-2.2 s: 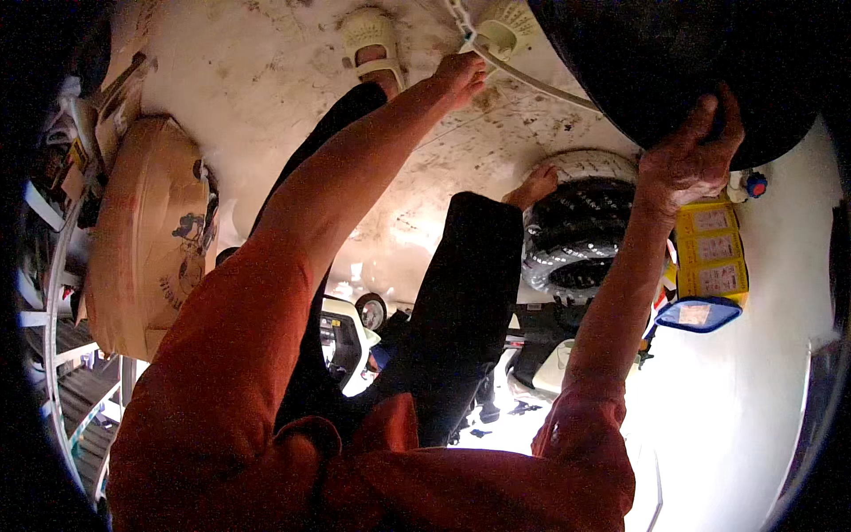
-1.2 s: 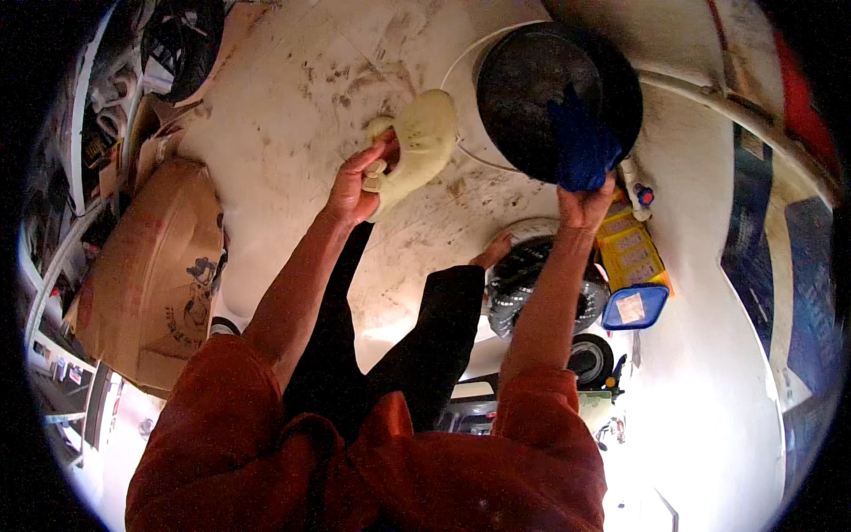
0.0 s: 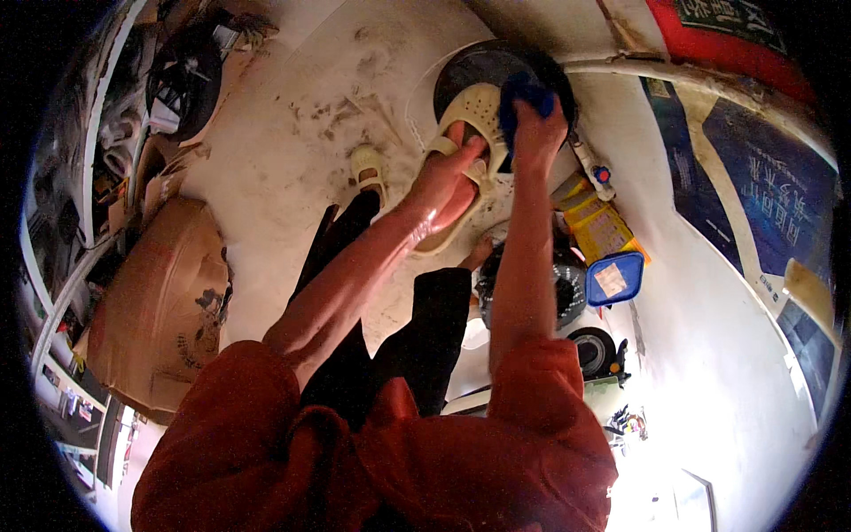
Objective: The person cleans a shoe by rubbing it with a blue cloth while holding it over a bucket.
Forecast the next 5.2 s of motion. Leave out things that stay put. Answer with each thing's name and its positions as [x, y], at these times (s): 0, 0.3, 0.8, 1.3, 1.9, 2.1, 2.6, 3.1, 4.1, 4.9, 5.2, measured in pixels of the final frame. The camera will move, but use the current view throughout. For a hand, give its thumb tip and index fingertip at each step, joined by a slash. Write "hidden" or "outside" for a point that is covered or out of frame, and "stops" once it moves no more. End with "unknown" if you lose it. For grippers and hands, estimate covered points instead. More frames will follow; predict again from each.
pale yellow clog shoe: [468, 157] [476, 158] [465, 144] [477, 162] [410, 159] [433, 154] [406, 153] [403, 146] [383, 180] [413, 145] [396, 141]
blue cloth: [524, 98] [532, 106] [517, 115] [526, 109] [451, 120] [513, 94] [442, 116] [443, 101] [458, 155] [491, 108] [480, 108]
left hand: [477, 136]/[488, 124] [476, 140]/[488, 124] [465, 116]/[489, 115] [504, 174]/[504, 143] [464, 209]/[475, 176] [475, 193]/[478, 165] [449, 186]/[462, 171] [451, 204]/[457, 180] [424, 128]/[469, 145] [460, 120]/[480, 126] [457, 117]/[454, 139]
right hand: [516, 102]/[532, 88] [524, 103]/[533, 93] [516, 107]/[527, 100] [523, 107]/[539, 93] [454, 130]/[470, 102] [502, 108]/[520, 93] [444, 131]/[452, 99] [444, 113]/[457, 88] [447, 160]/[470, 141] [480, 107]/[505, 95] [478, 106]/[505, 94]

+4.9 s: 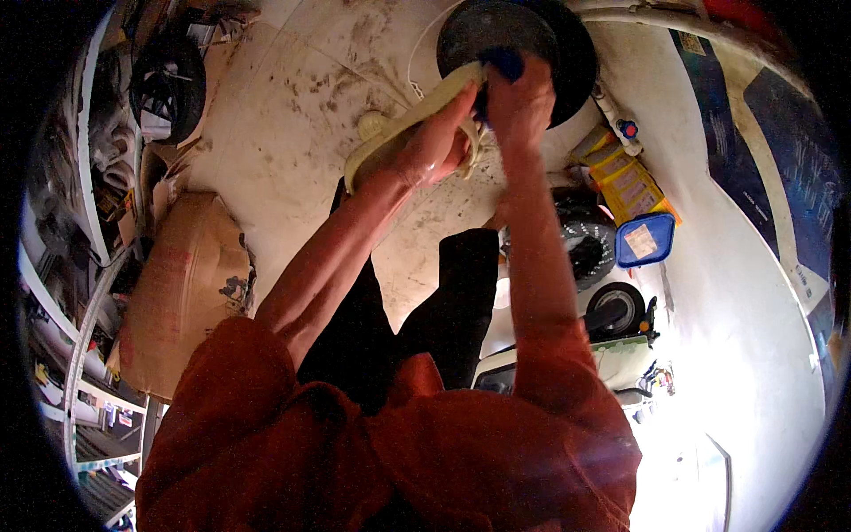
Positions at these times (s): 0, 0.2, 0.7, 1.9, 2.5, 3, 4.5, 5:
pale yellow clog shoe: [415, 117] [396, 113] [455, 123] [453, 128] [412, 125] [419, 125] [426, 125] [409, 126]
blue cloth: [500, 66] [487, 67] [504, 66] [560, 104] [501, 95] [501, 82] [546, 124] [440, 109]
left hand: [465, 85]/[489, 87] [462, 81]/[463, 103] [458, 77]/[494, 87] [478, 108]/[508, 107] [474, 165]/[470, 149] [435, 104]/[472, 124] [459, 151]/[470, 110] [457, 128]/[473, 85]
right hand: [487, 67]/[514, 50] [485, 65]/[514, 49] [498, 66]/[529, 57] [539, 92]/[557, 86] [500, 91]/[527, 81] [491, 92]/[511, 72] [542, 110]/[550, 100] [440, 101]/[461, 79]

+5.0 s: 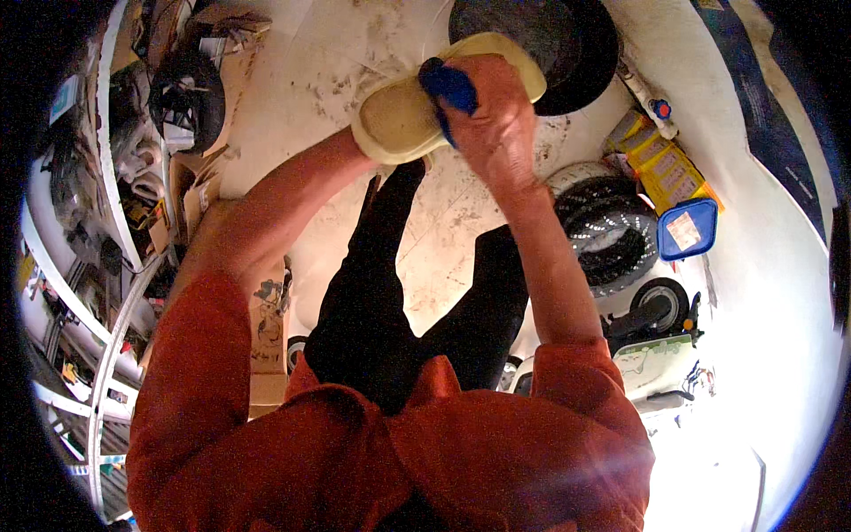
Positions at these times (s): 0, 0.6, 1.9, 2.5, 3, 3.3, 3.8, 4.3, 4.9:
pale yellow clog shoe: [420, 112] [417, 95] [436, 79] [447, 69] [446, 70] [409, 81] [406, 79] [430, 70] [429, 64]
blue cloth: [449, 89] hidden [502, 60] [516, 68] [499, 57] [437, 50] [441, 40] [466, 44] [501, 53]
left hand: [472, 109]/[484, 62] [414, 126]/[423, 93] [452, 101]/[462, 72] [480, 88]/[489, 55] [477, 89]/[495, 66] [464, 83]/[474, 61] [443, 92]/[451, 67] [436, 99]/[442, 78] [493, 93]/[495, 78]
right hand: [448, 81]/[468, 56] [533, 73]/[538, 59] [505, 33]/[515, 29] [526, 60]/[533, 50] [496, 48]/[509, 42] [441, 45]/[463, 28] [440, 38]/[464, 21] [528, 53]/[546, 46] [495, 63]/[515, 35]

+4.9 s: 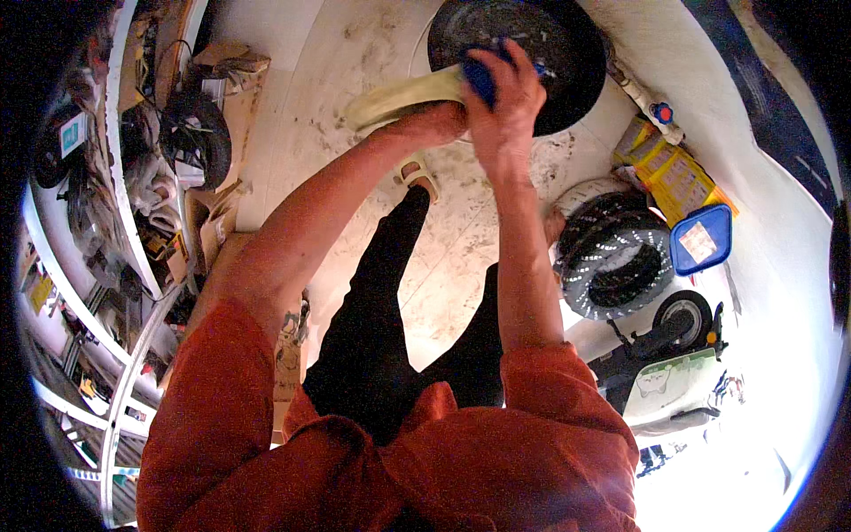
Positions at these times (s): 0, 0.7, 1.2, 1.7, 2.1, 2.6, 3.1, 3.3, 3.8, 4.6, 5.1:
pale yellow clog shoe: [415, 96] [481, 99] [475, 130] [480, 130] [464, 129] [473, 83] [483, 116] [493, 123] [481, 130] [449, 118] [432, 108]
blue cloth: [481, 77] [538, 48] [505, 84] [512, 63] [494, 87] [494, 95] [522, 73] [557, 95] [544, 80] [523, 82] [498, 79]
left hand: [481, 120]/[484, 104] [453, 54]/[501, 70] [476, 75]/[497, 77] [451, 62]/[479, 57] [431, 55]/[469, 41] [437, 55]/[466, 44] [436, 71]/[467, 62] [443, 80]/[486, 72] [492, 120]/[510, 101] [501, 152]/[500, 140] [491, 157]/[490, 138]
right hand: [477, 89]/[492, 57] [538, 52]/[552, 41] [502, 87]/[521, 63] [514, 65]/[535, 55] [494, 77]/[512, 62] [493, 89]/[516, 76] [517, 73]/[539, 64] [551, 60]/[553, 53] [534, 73]/[552, 63] [518, 68]/[537, 55] [495, 84]/[505, 66]

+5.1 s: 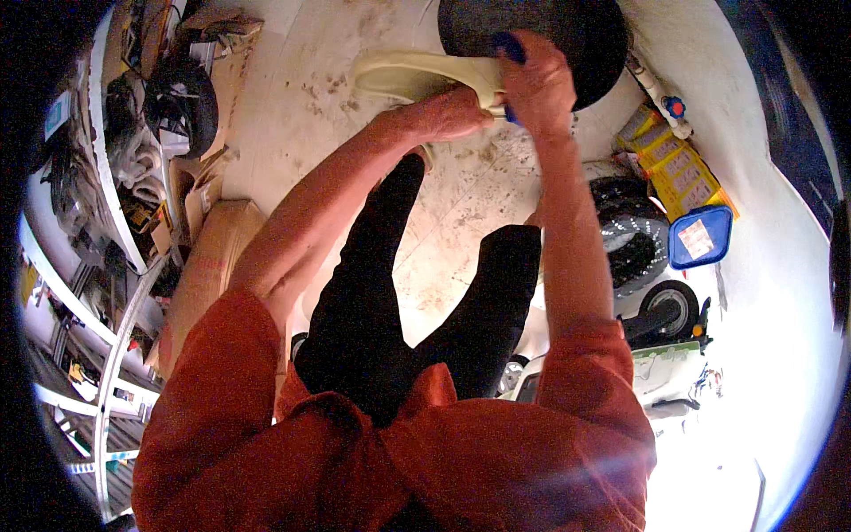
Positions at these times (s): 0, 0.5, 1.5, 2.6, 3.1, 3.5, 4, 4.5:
pale yellow clog shoe: [433, 76] [482, 53] [482, 153] [473, 103] [461, 73] [446, 71] [454, 49] [485, 37]
blue cloth: [509, 51] [530, 120] [554, 55] [550, 69] [563, 78] [530, 97] [511, 108] [486, 87]
left hand: [494, 131]/[494, 111] [484, 113]/[488, 89] [518, 130]/[530, 92] [475, 130]/[486, 94] [448, 104]/[478, 88] [437, 110]/[468, 99] [400, 35]/[468, 28] [439, 35]/[499, 43]
right hand: [505, 56]/[518, 38] [511, 88]/[528, 79] [555, 52]/[569, 35] [564, 50]/[558, 44] [596, 63]/[577, 51] [520, 96]/[528, 79] [502, 111]/[515, 89] [470, 114]/[490, 71]

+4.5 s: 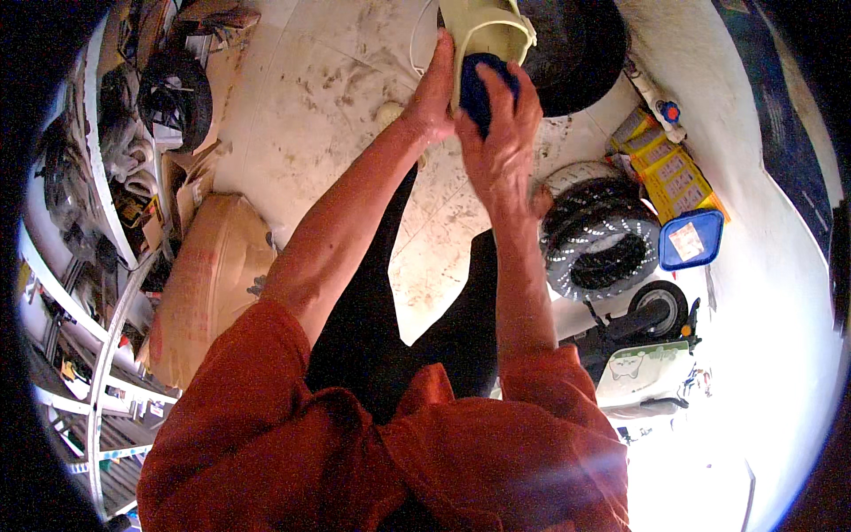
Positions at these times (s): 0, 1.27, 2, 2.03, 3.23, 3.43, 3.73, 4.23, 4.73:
pale yellow clog shoe: [484, 37] [472, 24] [471, 28] [475, 34] [506, 72] [444, 48] [499, 66] [505, 50] [508, 40]
blue cloth: [484, 88] [465, 64] [577, 104] [576, 103] [556, 49] [491, 53] [547, 40] [601, 76] [575, 89]
left hand: [438, 34]/[497, 44] outside/[481, 3] outside outside [490, 63]/[505, 60] [469, 39]/[481, 35] [496, 69]/[504, 60] [494, 40]/[495, 19] [497, 23]/[507, 19]
right hand: [466, 114]/[488, 72] [462, 73]/[462, 42] [574, 97]/[593, 74] [573, 93]/[593, 72] [577, 32]/[595, 19] [509, 53]/[524, 28] [569, 27]/[586, 10] [616, 78]/[605, 63] [602, 99]/[594, 78]

